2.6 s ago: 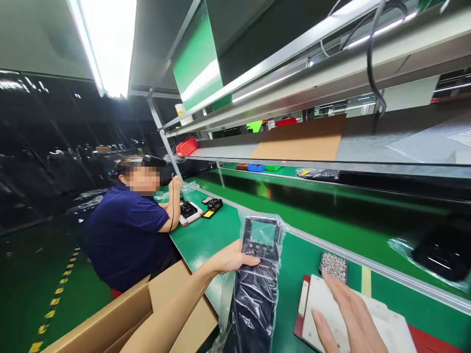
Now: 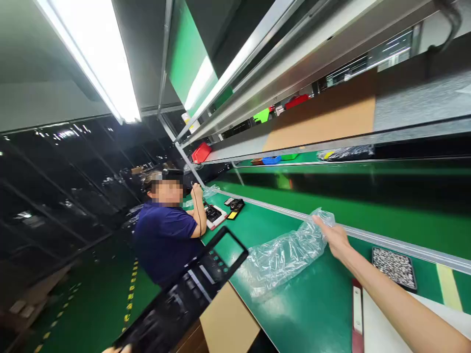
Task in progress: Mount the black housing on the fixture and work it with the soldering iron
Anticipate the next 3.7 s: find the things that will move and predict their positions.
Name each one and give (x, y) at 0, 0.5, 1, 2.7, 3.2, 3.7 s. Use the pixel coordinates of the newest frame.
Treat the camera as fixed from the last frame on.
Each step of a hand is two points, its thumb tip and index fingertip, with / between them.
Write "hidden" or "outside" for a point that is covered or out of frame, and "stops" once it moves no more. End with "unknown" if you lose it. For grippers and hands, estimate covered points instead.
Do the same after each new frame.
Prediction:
long black plastic housing: hidden (336, 298) outside hidden hidden outside

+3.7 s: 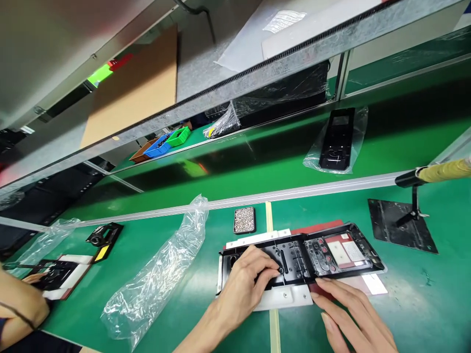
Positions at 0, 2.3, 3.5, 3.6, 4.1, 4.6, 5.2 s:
long black plastic housing: (296, 261) (292, 261) (276, 262) stops
yellow-handled soldering iron: (445, 172) hidden (290, 254) (290, 253) (288, 255) (290, 261) (290, 259)
left hand: (274, 268)/(278, 272) (283, 289)/(284, 269) (243, 259)/(244, 250) (243, 259)/(244, 251) (241, 257)/(243, 249) (237, 222)/(240, 221) (241, 218)/(245, 222)

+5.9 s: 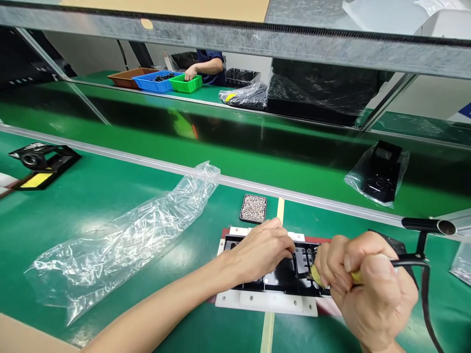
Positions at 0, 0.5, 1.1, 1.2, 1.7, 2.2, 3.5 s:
left hand: (290, 251)/(291, 257) (292, 252)/(285, 263) (286, 259)/(290, 257) (287, 257)/(295, 253) (243, 209)/(246, 210) (248, 209)/(246, 217) (261, 246)/(263, 253)
right hand: (367, 243)/(354, 277) (368, 245)/(352, 275) (367, 245)/(350, 273) (364, 244)/(348, 271) (355, 245)/(343, 274) (354, 246)/(341, 274) (343, 248)/(330, 271)

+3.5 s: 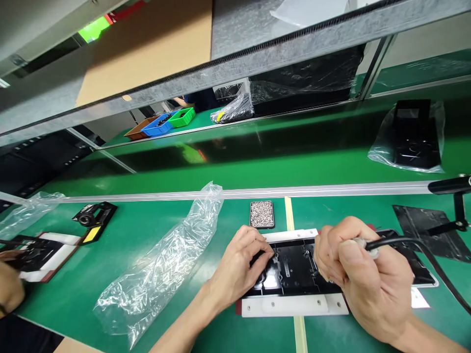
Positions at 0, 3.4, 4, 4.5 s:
long black plastic housing: (313, 267) (313, 267) (310, 266) (301, 268)
yellow-handled soldering iron: (344, 257) (340, 257) (334, 269) (329, 265)
left hand: (270, 251)/(274, 256) (274, 282)/(282, 275) (267, 287)/(282, 277) (262, 254)/(267, 245)
right hand: (335, 238)/(328, 263) (338, 239)/(331, 261) (336, 236)/(335, 265) (344, 233)/(332, 252)

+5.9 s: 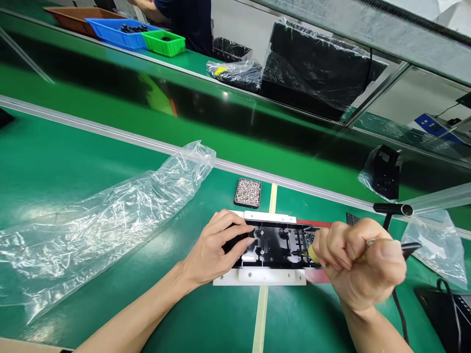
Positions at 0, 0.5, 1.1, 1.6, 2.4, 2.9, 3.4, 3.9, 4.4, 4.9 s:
long black plastic housing: (292, 246) (295, 248) (295, 249) (296, 247) (298, 245) stops
right hand: (378, 233)/(357, 262) (378, 232)/(355, 261) (383, 233)/(355, 261) (381, 234)/(354, 262) (383, 240)/(354, 264) (386, 241)/(354, 265) (383, 243)/(354, 267) stops

